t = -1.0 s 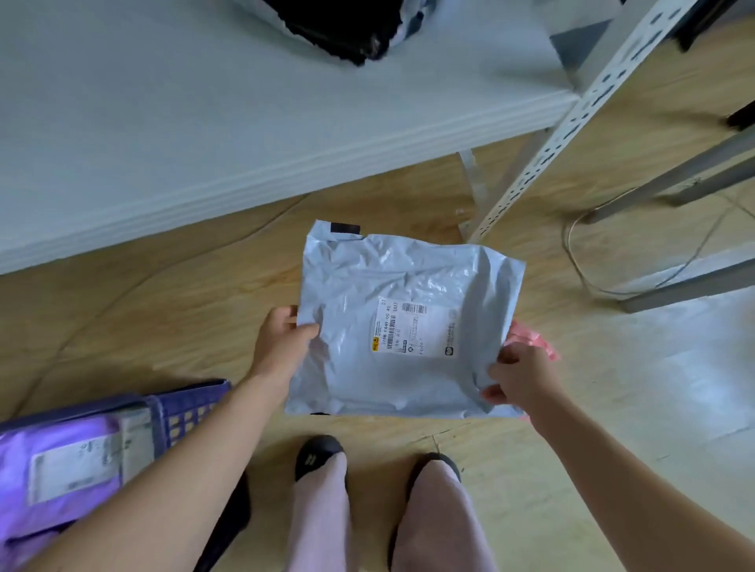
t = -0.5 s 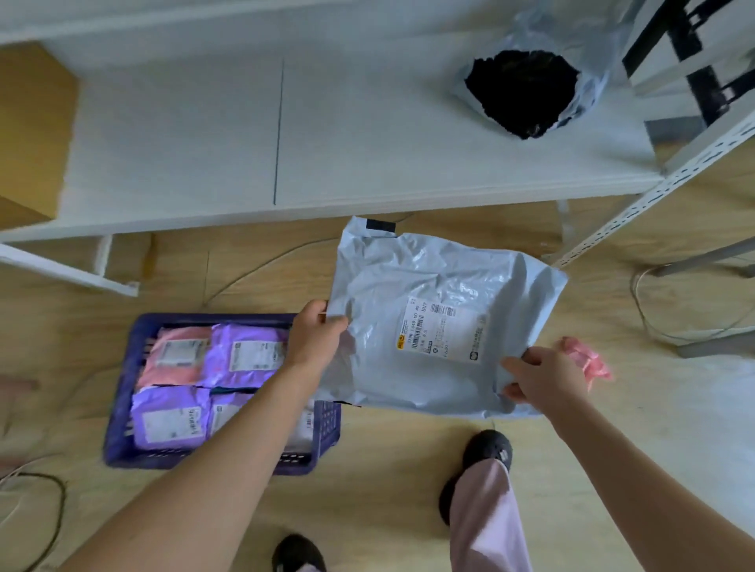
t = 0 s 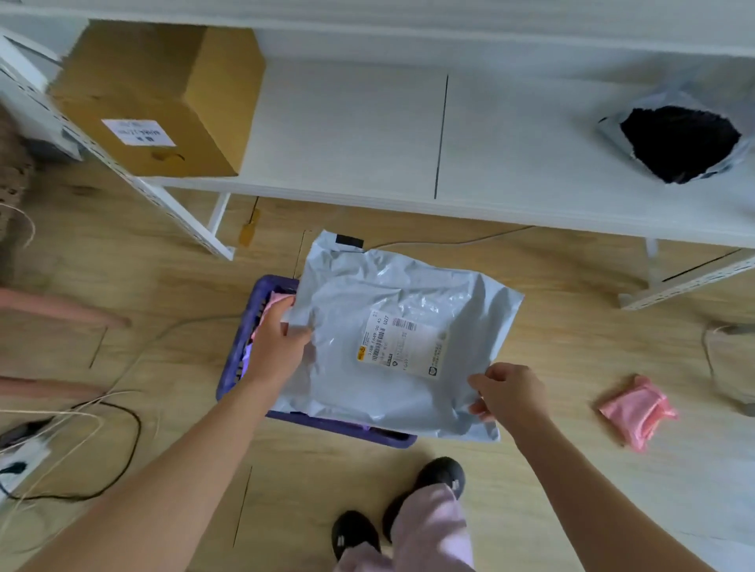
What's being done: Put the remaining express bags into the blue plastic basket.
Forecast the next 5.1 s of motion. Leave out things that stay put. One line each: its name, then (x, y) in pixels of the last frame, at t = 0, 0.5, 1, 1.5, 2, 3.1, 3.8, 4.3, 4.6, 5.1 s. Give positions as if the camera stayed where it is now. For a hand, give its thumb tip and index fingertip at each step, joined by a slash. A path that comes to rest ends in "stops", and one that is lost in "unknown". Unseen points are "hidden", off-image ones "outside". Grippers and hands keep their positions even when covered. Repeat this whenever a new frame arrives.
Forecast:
large gray express bag: (398, 340) (317, 326) (308, 346) (314, 350) (317, 348) (310, 347) stops
left hand: (308, 327)/(305, 296) (257, 315)/(241, 289) (275, 360)/(274, 308) (291, 367)/(298, 313) (294, 365)/(303, 314) (301, 371)/(322, 332) (577, 378)/(593, 352) (736, 407)/(744, 374) (742, 387)/(744, 361) (639, 395)/(634, 377)
right hand: (476, 382)/(476, 396) (367, 355)/(364, 359) (339, 363)/(357, 340) (332, 374)/(344, 325) (345, 360)/(347, 323) (363, 361)/(378, 336) (657, 434)/(651, 419) outside outside (659, 421)/(656, 416)

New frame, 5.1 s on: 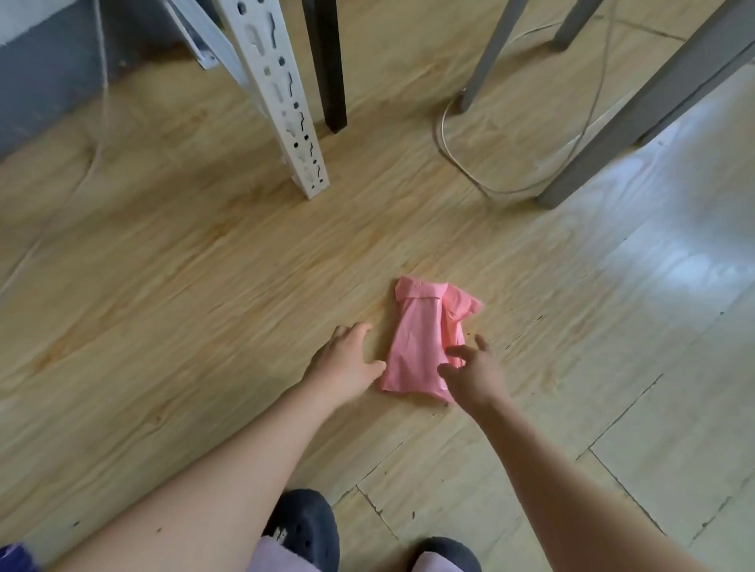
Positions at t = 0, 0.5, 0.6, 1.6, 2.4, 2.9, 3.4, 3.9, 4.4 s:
small pink express bag: (427, 337) (402, 322) (374, 334) hidden outside outside outside outside outside
left hand: (384, 358)/(369, 320) (351, 356)/(335, 338) (313, 325)/(307, 349) unknown
right hand: (445, 365)/(444, 347) (407, 359)/(416, 331) (395, 374)/(383, 341) unknown

